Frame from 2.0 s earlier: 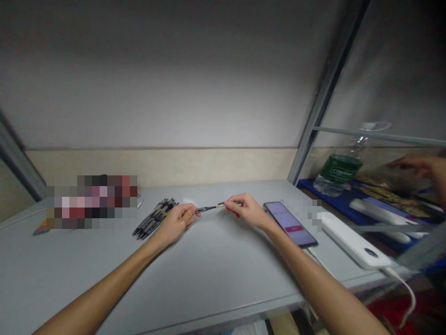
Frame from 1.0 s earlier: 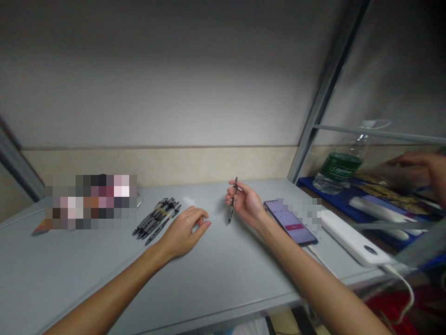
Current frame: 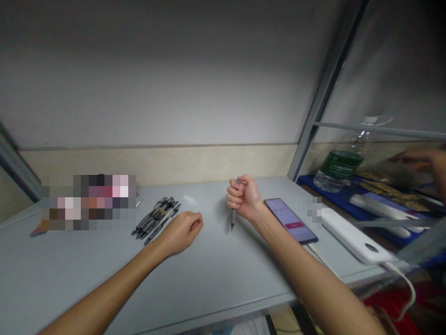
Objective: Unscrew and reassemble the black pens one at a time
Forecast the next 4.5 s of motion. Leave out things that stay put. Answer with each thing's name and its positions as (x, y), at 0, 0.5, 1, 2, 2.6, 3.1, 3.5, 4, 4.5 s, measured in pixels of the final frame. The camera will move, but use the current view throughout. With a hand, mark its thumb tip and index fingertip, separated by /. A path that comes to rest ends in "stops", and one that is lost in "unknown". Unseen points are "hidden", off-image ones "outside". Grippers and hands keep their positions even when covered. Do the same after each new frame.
right hand: (237, 177)/(241, 188) (243, 176)/(246, 188) (250, 174)/(250, 187) (239, 173)/(238, 185) (244, 204)/(242, 202) (258, 205)/(252, 204) (263, 208)/(257, 205) (264, 207)/(259, 204) (267, 207)/(261, 205)

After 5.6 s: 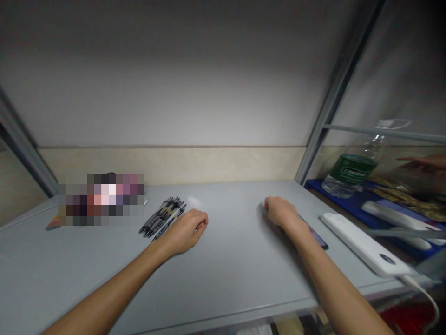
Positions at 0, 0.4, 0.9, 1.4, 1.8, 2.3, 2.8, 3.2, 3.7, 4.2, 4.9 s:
black pen: (169, 224) (180, 225) (194, 225) (206, 226) (216, 217) (217, 207) (218, 202) (216, 211) (217, 216) (217, 212) (217, 203)
left hand: (205, 223)/(205, 229) (186, 211)/(186, 209) (182, 213)/(186, 212) (211, 224)/(216, 223) (206, 221)/(207, 221) (206, 210)/(206, 210) (200, 205)/(202, 202) (204, 211)/(206, 210) (207, 216)/(202, 218) (206, 213)/(205, 218) (201, 204)/(202, 200)
right hand: (275, 211)/(268, 209) (275, 212)/(267, 209) (265, 211)/(261, 208) (221, 235)/(219, 225) (233, 214)/(231, 217) (231, 206)/(230, 211) (235, 202)/(233, 206) (230, 212)/(230, 220) (229, 215)/(229, 231) (227, 212)/(224, 218) (232, 206)/(227, 208)

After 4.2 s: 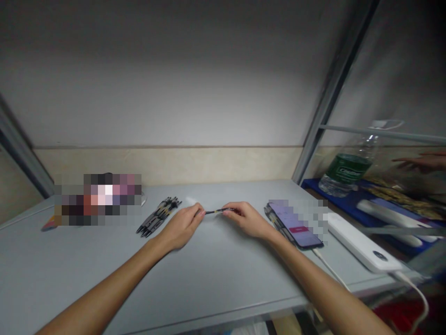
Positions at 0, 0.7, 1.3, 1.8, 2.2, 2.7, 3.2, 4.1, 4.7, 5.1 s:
black pen: (215, 211) (214, 203) (215, 205) (215, 205) (215, 205) (215, 205) (217, 197) (216, 196) (217, 197) (216, 206)
left hand: (203, 212)/(203, 218) (198, 203)/(200, 200) (200, 206)/(199, 206) (200, 207)/(199, 207) (201, 208)/(199, 207) (201, 207)/(199, 207) (197, 202)/(196, 202) (196, 201)/(194, 201) (197, 203)/(196, 203) (200, 208)/(199, 208)
right hand: (224, 212)/(221, 217) (229, 206)/(224, 208) (230, 202)/(230, 209) (230, 204)/(229, 204) (231, 201)/(230, 204) (231, 204)/(230, 203) (239, 195)/(238, 192) (241, 192)/(239, 189) (237, 197)/(236, 194) (230, 206)/(230, 208)

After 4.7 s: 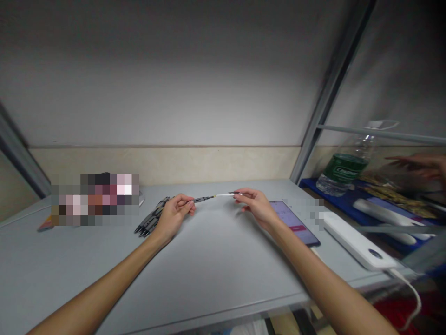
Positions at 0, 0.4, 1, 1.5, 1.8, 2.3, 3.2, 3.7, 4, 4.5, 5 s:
black pen: (215, 196) (214, 205) (213, 204) (214, 205) (214, 206) (213, 205) (213, 204) (213, 207) (215, 207) stops
left hand: (195, 202)/(194, 203) (198, 207)/(198, 208) (198, 206)/(197, 206) (199, 206)/(197, 206) (199, 206)/(197, 206) (198, 206)/(197, 205) (197, 204)/(195, 206) (200, 209)/(196, 210) (203, 210)/(200, 215) (204, 213)/(196, 226) (203, 213)/(201, 223)
right hand: (235, 196)/(234, 193) (228, 205)/(228, 207) (229, 199)/(226, 198) (230, 199)/(226, 197) (230, 199)/(230, 215) (231, 197)/(231, 213) (227, 207)/(225, 206) (228, 202)/(230, 212) stops

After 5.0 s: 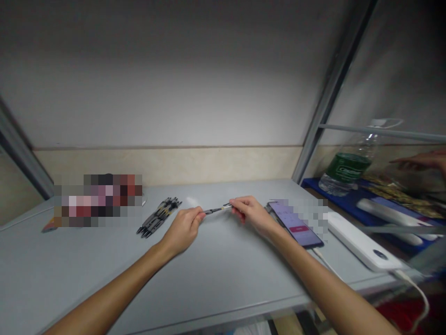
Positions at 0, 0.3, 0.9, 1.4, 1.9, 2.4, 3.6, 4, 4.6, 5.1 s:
black pen: (219, 209) (224, 206) (235, 204) (246, 200) (246, 201) (245, 203) (245, 200) (244, 201) (245, 200) (239, 204)
left hand: (204, 213)/(203, 224) (212, 222)/(211, 228) (194, 215)/(194, 211) (196, 219)/(197, 218) stops
right hand: (230, 201)/(234, 214) (236, 192)/(233, 197) (236, 173)/(243, 186) (252, 174)/(255, 188) unknown

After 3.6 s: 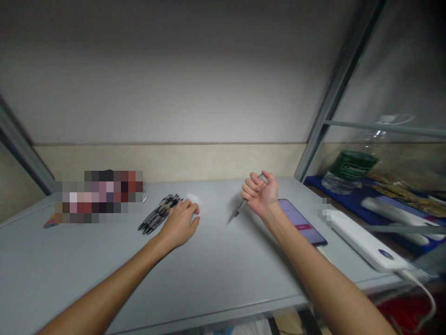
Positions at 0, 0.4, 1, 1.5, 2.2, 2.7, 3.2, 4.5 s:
left hand: (198, 217)/(198, 216) (199, 216)/(199, 215) (199, 216)/(199, 215) (198, 217)/(199, 216) (199, 216)/(199, 216) (199, 216)/(199, 216) (199, 217)/(199, 215) (177, 207)/(177, 203)
right hand: (261, 171)/(262, 184) (259, 172)/(261, 185) (260, 172)/(261, 184) (235, 185)/(232, 186) (260, 209)/(254, 205) (266, 211)/(261, 205) (268, 212)/(262, 208) (254, 207)/(248, 202)

